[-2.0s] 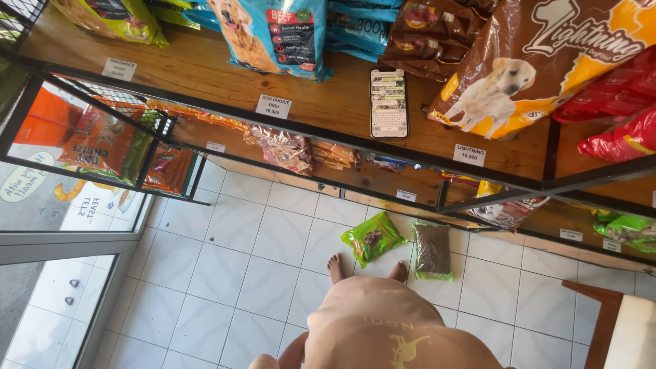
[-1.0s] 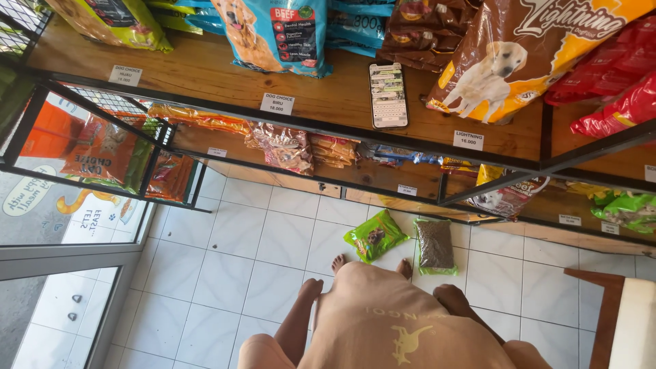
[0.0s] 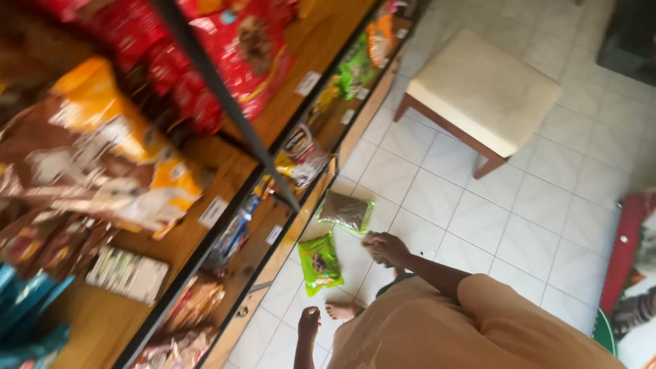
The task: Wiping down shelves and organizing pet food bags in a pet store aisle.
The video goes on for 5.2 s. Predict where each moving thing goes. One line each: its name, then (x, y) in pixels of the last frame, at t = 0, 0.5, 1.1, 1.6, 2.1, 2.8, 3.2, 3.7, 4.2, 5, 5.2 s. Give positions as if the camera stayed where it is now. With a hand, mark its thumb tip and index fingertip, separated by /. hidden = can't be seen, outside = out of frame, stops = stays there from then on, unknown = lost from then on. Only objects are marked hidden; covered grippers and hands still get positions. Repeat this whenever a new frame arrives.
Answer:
beige cleaning cloth: (375, 246) (421, 206) (445, 128) (406, 37) (374, 4) (353, 0) (408, 147) outside outside outside outside
left hand: (320, 309)/(320, 306) (421, 223)/(416, 221) (443, 144)/(431, 136) (414, 58)/(398, 53) (387, 29)/(374, 35) (415, 59)/(398, 59) (428, 132)/(392, 153) (423, 361)/outside outside outside outside
right hand: (373, 246)/(367, 244) (428, 205)/(421, 187) (463, 127)/(450, 125) (418, 24)/(406, 29) outside outside (406, 133)/(388, 139) (256, 232)/(247, 240) (215, 228)/(201, 228) (231, 240)/(222, 236) (241, 243)/(225, 237)

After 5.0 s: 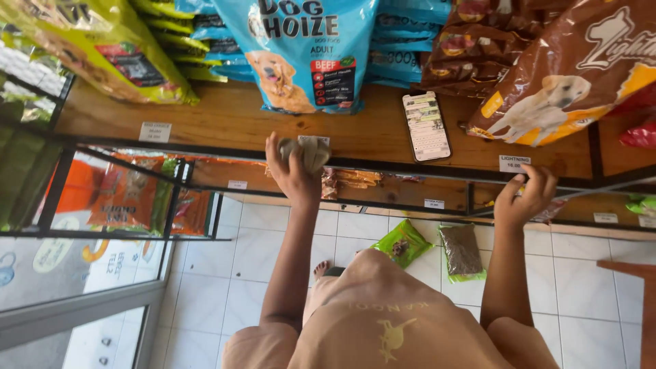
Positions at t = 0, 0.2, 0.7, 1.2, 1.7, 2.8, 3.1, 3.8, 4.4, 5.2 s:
beige cleaning cloth: (308, 154) (321, 150) (319, 150) (319, 151) (316, 151) (323, 158) (324, 160) (323, 169) (344, 212) (471, 301)
left hand: (311, 154)/(299, 146) (322, 151)/(313, 135) (319, 149)/(312, 137) (313, 149)/(310, 140) (312, 152)/(309, 140) (320, 151)/(314, 147) (324, 153)/(316, 150) (334, 178)/(317, 157) (342, 223)/(342, 200) (456, 289)/(467, 276)
right hand: (525, 177)/(523, 168) (524, 187)/(523, 171) (523, 185)/(521, 170) (527, 182)/(520, 170) (525, 181)/(518, 169) (526, 183)/(519, 171) (526, 181)/(519, 169) (516, 184)/(511, 173) (356, 226)/(361, 209) (499, 314)/(497, 303)

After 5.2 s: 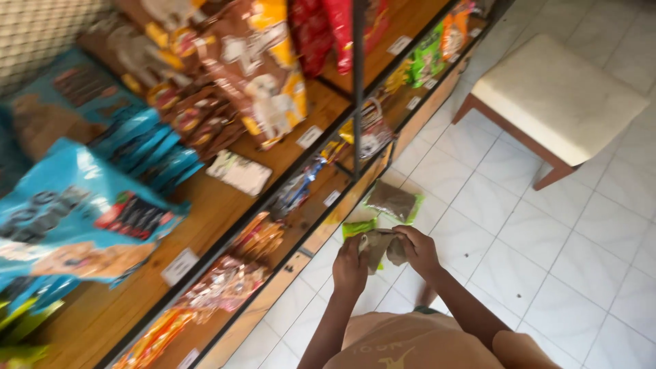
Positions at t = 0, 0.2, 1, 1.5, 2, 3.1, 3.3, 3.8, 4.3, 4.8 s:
beige cleaning cloth: (381, 248) (446, 228) (520, 124) outside outside (430, 0) outside outside outside outside
left hand: (365, 253)/(362, 236) (424, 217)/(420, 205) (498, 113)/(498, 116) (529, 25)/(512, 8) (464, 33)/(453, 20) (403, 26)/(390, 15) outside outside outside outside
right hand: (402, 234)/(394, 230) (471, 211)/(462, 207) (550, 108)/(536, 106) outside outside (435, 16)/(434, 4) outside outside outside outside

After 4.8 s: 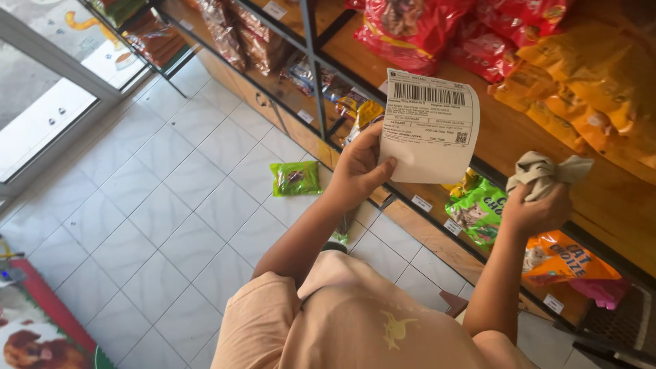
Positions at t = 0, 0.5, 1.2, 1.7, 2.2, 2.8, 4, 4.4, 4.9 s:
beige cleaning cloth: (545, 172) (531, 175) (445, 75) (427, 66) (441, 82) (434, 72) (428, 67) (430, 68) (441, 80)
white paper shipping label: (428, 128) (301, 111) (250, 85) (236, 23) outside outside outside outside outside
left hand: (395, 159)/(398, 124) (290, 133)/(291, 106) (241, 102)/(248, 88) (230, 46)/(232, 25) outside outside outside outside outside
right hand: (539, 180)/(551, 186) (527, 180)/(542, 186) (436, 76)/(451, 75) (423, 71)/(441, 56) (439, 83)/(451, 84) (431, 74)/(446, 66) (424, 69)/(440, 55) (427, 71)/(440, 62) (426, 82)/(443, 71)

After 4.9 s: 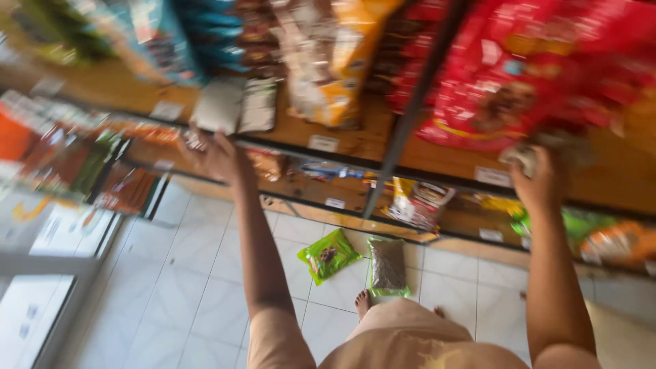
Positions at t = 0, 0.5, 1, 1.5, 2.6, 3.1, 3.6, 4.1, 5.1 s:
beige cleaning cloth: (535, 156) (593, 169) outside (653, 193) outside outside outside outside outside
left hand: (217, 130)/(192, 120) (378, 202)/(371, 187) (506, 187)/(496, 164) (530, 192)/(515, 168) (518, 186)/(517, 163) outside outside outside outside
right hand: (517, 162)/(530, 146) (562, 174)/(577, 160) outside (641, 216)/outside outside outside outside outside outside

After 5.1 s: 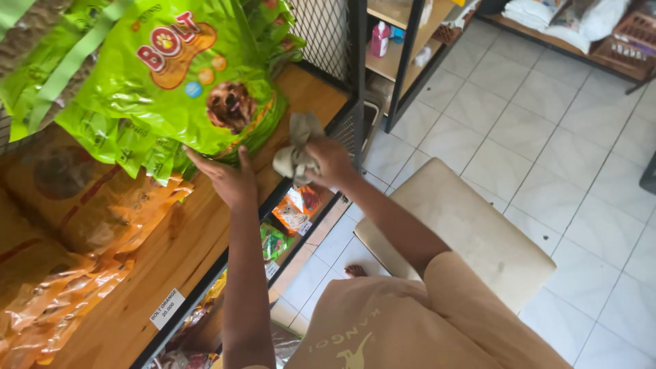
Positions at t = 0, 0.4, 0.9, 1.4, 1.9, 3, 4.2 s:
beige cleaning cloth: (297, 152) (290, 153) (285, 149) (275, 168) (268, 169) (251, 175) (251, 183)
green Bolt dog food bag: (184, 82) (184, 70) (192, 63) (199, 67) (199, 89) (199, 138) (199, 138)
left hand: (240, 145)/(180, 146) (242, 148)/(182, 149) (246, 145)/(183, 145) (241, 147)/(185, 150) (230, 150)/(178, 153) (121, 313)/(99, 308) (128, 303)/(107, 299)
right hand: (303, 165)/(303, 151) (297, 166)/(295, 159) (290, 168)/(290, 155) (281, 179)/(279, 168) (277, 175)/(272, 167) (260, 188)/(260, 165) (256, 189)/(259, 173)

